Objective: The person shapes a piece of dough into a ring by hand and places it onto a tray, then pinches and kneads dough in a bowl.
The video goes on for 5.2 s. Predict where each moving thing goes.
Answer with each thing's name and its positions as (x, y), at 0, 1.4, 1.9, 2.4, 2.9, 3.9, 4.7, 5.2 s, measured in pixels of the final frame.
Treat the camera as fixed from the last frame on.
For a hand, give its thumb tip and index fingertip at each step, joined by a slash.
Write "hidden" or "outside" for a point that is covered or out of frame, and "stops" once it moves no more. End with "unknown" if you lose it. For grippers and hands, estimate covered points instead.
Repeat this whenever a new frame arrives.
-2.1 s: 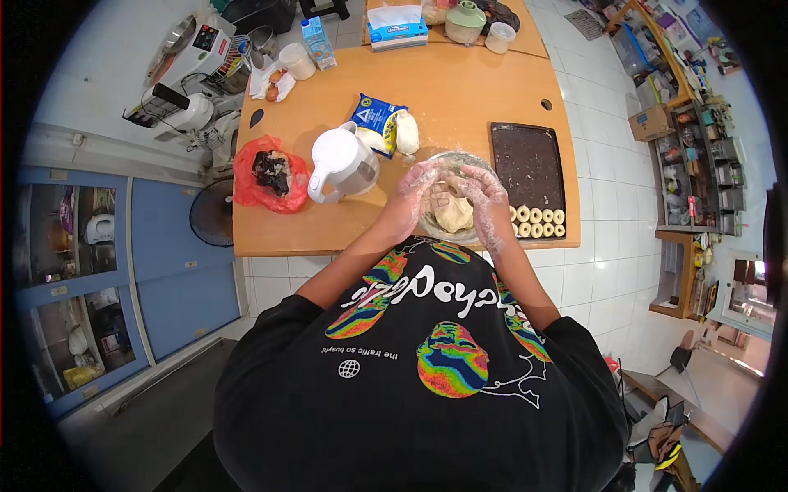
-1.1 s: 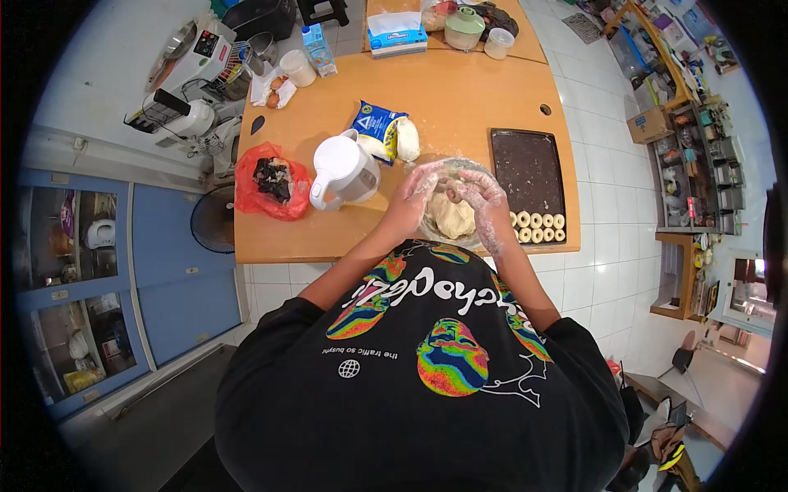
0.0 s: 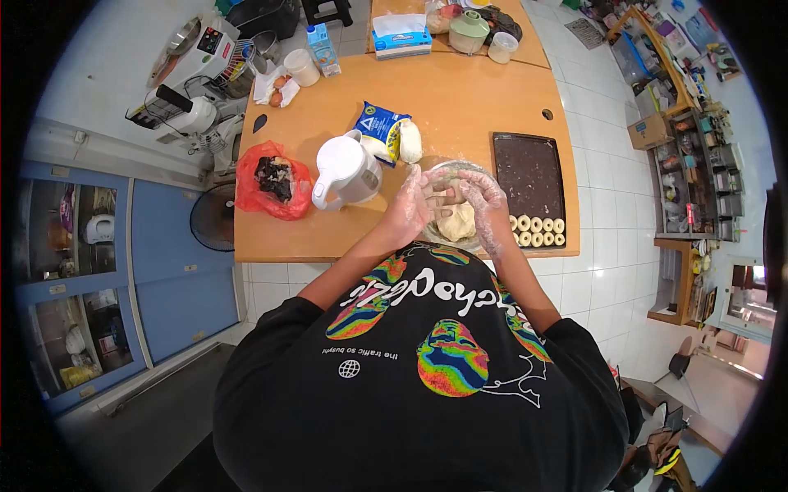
small dough piece shaped into a ring: (453, 191) (458, 177) (451, 176) (448, 175) (448, 176) (440, 179) (444, 180) (448, 182)
left hand: (415, 164)/(448, 169) (409, 153)/(424, 149) (417, 156)/(440, 155) (398, 148)/(432, 146) (405, 153)/(435, 149) (432, 180)/(437, 154) (418, 168)/(436, 168) (420, 167)/(437, 161)
right hand: (463, 183)/(460, 172) (458, 172)/(456, 157) (457, 170)/(457, 158) (455, 169)/(456, 155) (458, 170)/(457, 156) (447, 178)/(448, 164) (448, 178)/(449, 161) (453, 182)/(455, 162)

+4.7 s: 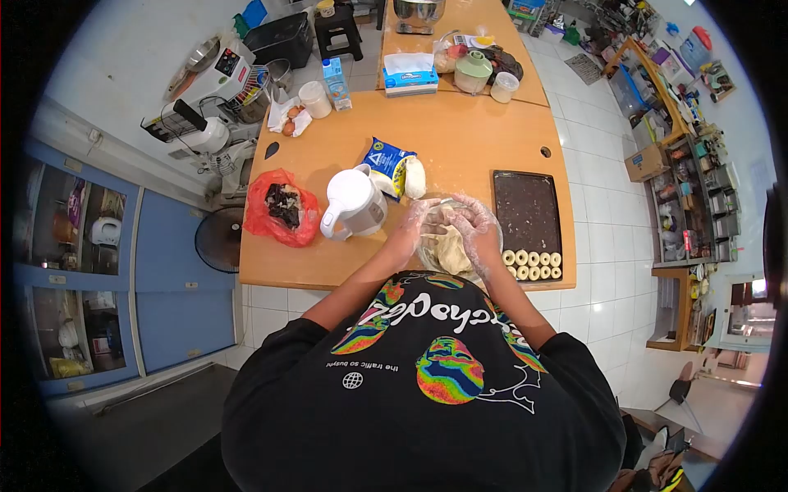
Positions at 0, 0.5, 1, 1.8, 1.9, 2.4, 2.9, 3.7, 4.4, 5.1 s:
small dough piece shaped into a ring: (447, 214) (451, 216) (452, 217) (454, 221) (454, 220) (452, 221) (454, 219) (449, 219) (471, 231) (518, 245)
left hand: (424, 201)/(439, 202) (425, 201)/(441, 196) (431, 204)/(453, 201) (425, 203)/(450, 204) (429, 207)/(453, 213) (424, 205)/(440, 198) (424, 203)/(446, 200) (428, 206)/(448, 203) (459, 234)/(462, 222) (515, 242)/(515, 237)
right hand: (451, 212)/(452, 196) (455, 215)/(458, 197) (460, 212)/(461, 194) (456, 217)/(461, 200) (458, 216)/(463, 198) (456, 220)/(462, 199) (454, 224)/(460, 196) (452, 227)/(463, 195) (468, 238)/(478, 211) (522, 248)/(522, 239)

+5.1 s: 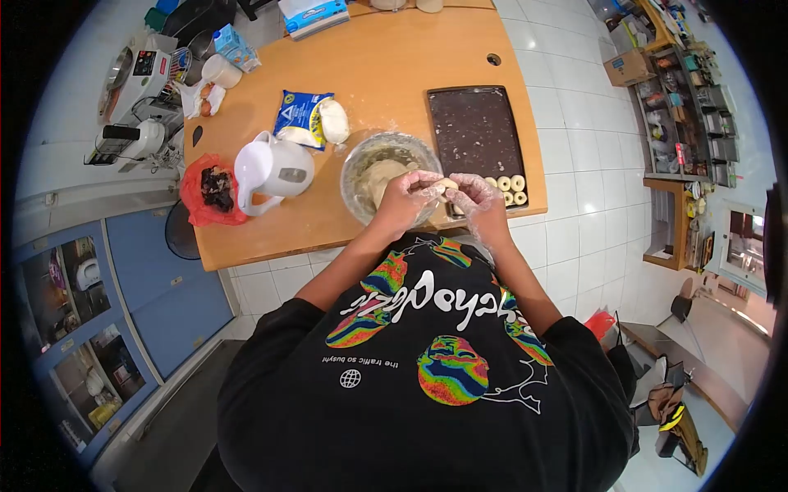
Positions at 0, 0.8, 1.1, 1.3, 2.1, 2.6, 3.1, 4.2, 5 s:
small dough piece shaped into a ring: (446, 187) (521, 164) (521, 164) (518, 163) stops
left hand: (439, 186)/(441, 178) (522, 160)/(519, 148) (520, 161)/(517, 155) (516, 162)/(512, 153) (517, 164)/(517, 152) (511, 155)/(506, 143) (518, 161)/(515, 149) (511, 178)/(513, 164) (364, 188)/(360, 167)
right hand: (450, 190)/(450, 178) (526, 165)/(525, 152) (525, 164)/(523, 158) (524, 161)/(523, 156) (526, 165)/(527, 159) (527, 170)/(528, 163) (527, 170)/(527, 162) (532, 162)/(533, 152) (409, 170)/(411, 151)

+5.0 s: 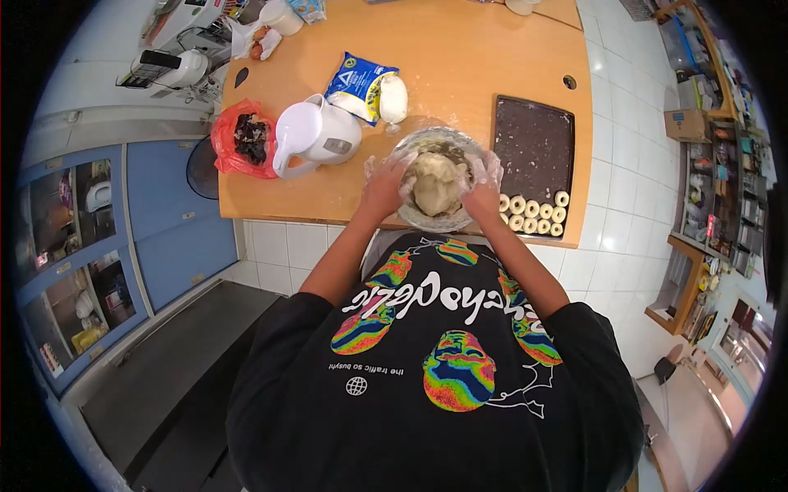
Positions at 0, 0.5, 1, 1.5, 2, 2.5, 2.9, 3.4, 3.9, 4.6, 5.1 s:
left hand: (410, 180)/(411, 156) (416, 190)/(414, 160) (424, 196)/(435, 166) (434, 183)/(438, 168) (438, 189)/(441, 168) (434, 184)/(439, 170) (432, 195)/(427, 175) (419, 187)/(416, 175) (422, 187)/(416, 181) (418, 186)/(417, 180) (424, 195)/(418, 179)
right hand: (461, 175)/(469, 155) (458, 174)/(464, 156) (448, 190)/(447, 169) (467, 193)/(464, 178) (461, 195)/(458, 181) (464, 198)/(463, 184) (451, 186)/(456, 164) (446, 173)/(448, 164) (435, 179)/(433, 165) (447, 188)/(437, 167) (441, 184)/(445, 179)

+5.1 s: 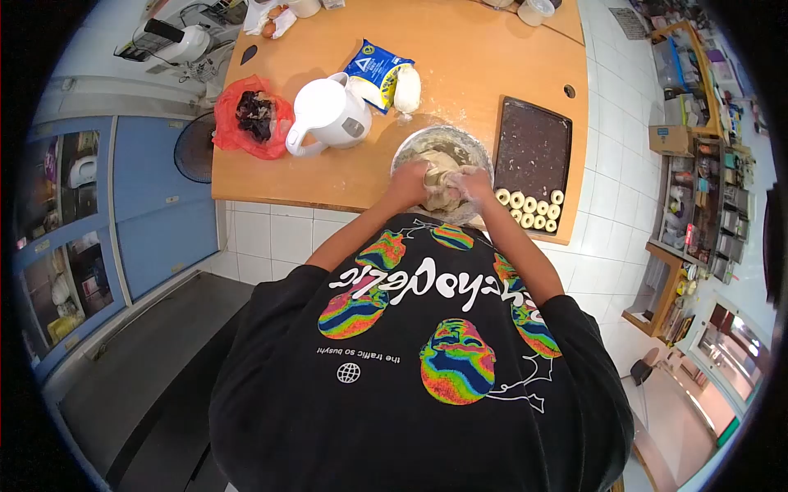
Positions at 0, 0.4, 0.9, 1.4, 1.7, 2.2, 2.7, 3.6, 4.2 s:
small pinch of dough: hidden hidden hidden hidden hidden (452, 180) (456, 177) (431, 170) (434, 169)
left hand: (436, 183)/(430, 167) (435, 190)/(428, 168) (419, 187)/(417, 169) (422, 182)/(420, 161) (424, 186)/(422, 167) (420, 181)/(419, 166) (420, 183)/(419, 159) (422, 173)/(422, 161) (421, 173)/(422, 162)
right hand: (449, 175)/(452, 171) (448, 180)/(446, 161) (437, 181)/(437, 188) (439, 183)/(448, 161) (441, 185)/(449, 175) (442, 179)/(440, 175) (455, 175)/(456, 170) (443, 171)/(443, 162) (434, 172)/(440, 164)

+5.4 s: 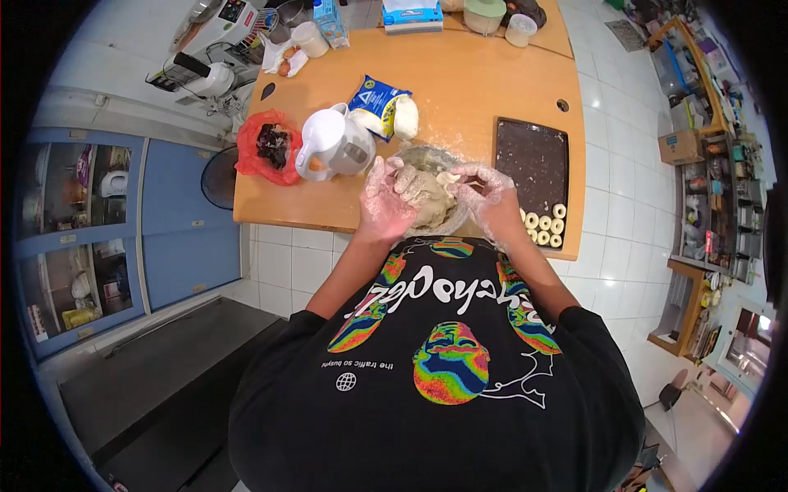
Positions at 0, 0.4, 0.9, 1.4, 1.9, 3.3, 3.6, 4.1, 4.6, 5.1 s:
small pinch of dough: (448, 180) (438, 181) (442, 178) (443, 181) (453, 175) (455, 181) (457, 184) (463, 189) (446, 199) (435, 194)
left hand: (378, 155)/(399, 161) (394, 146)/(414, 152) (402, 141)/(423, 136) (394, 142)/(416, 135) (443, 175)/(444, 166) (444, 181)/(440, 155) (445, 191)/(446, 167) (443, 198)/(447, 184) (435, 203)/(441, 187) (432, 193)/(434, 182)
right hand: (452, 187)/(452, 176) (448, 187)/(443, 176) (455, 185)/(451, 173) (452, 189)/(448, 179) (461, 175)/(469, 150) (462, 186)/(460, 169) (466, 186)/(462, 161) (463, 195)/(463, 182) (454, 211)/(455, 204) (441, 202)/(443, 190)

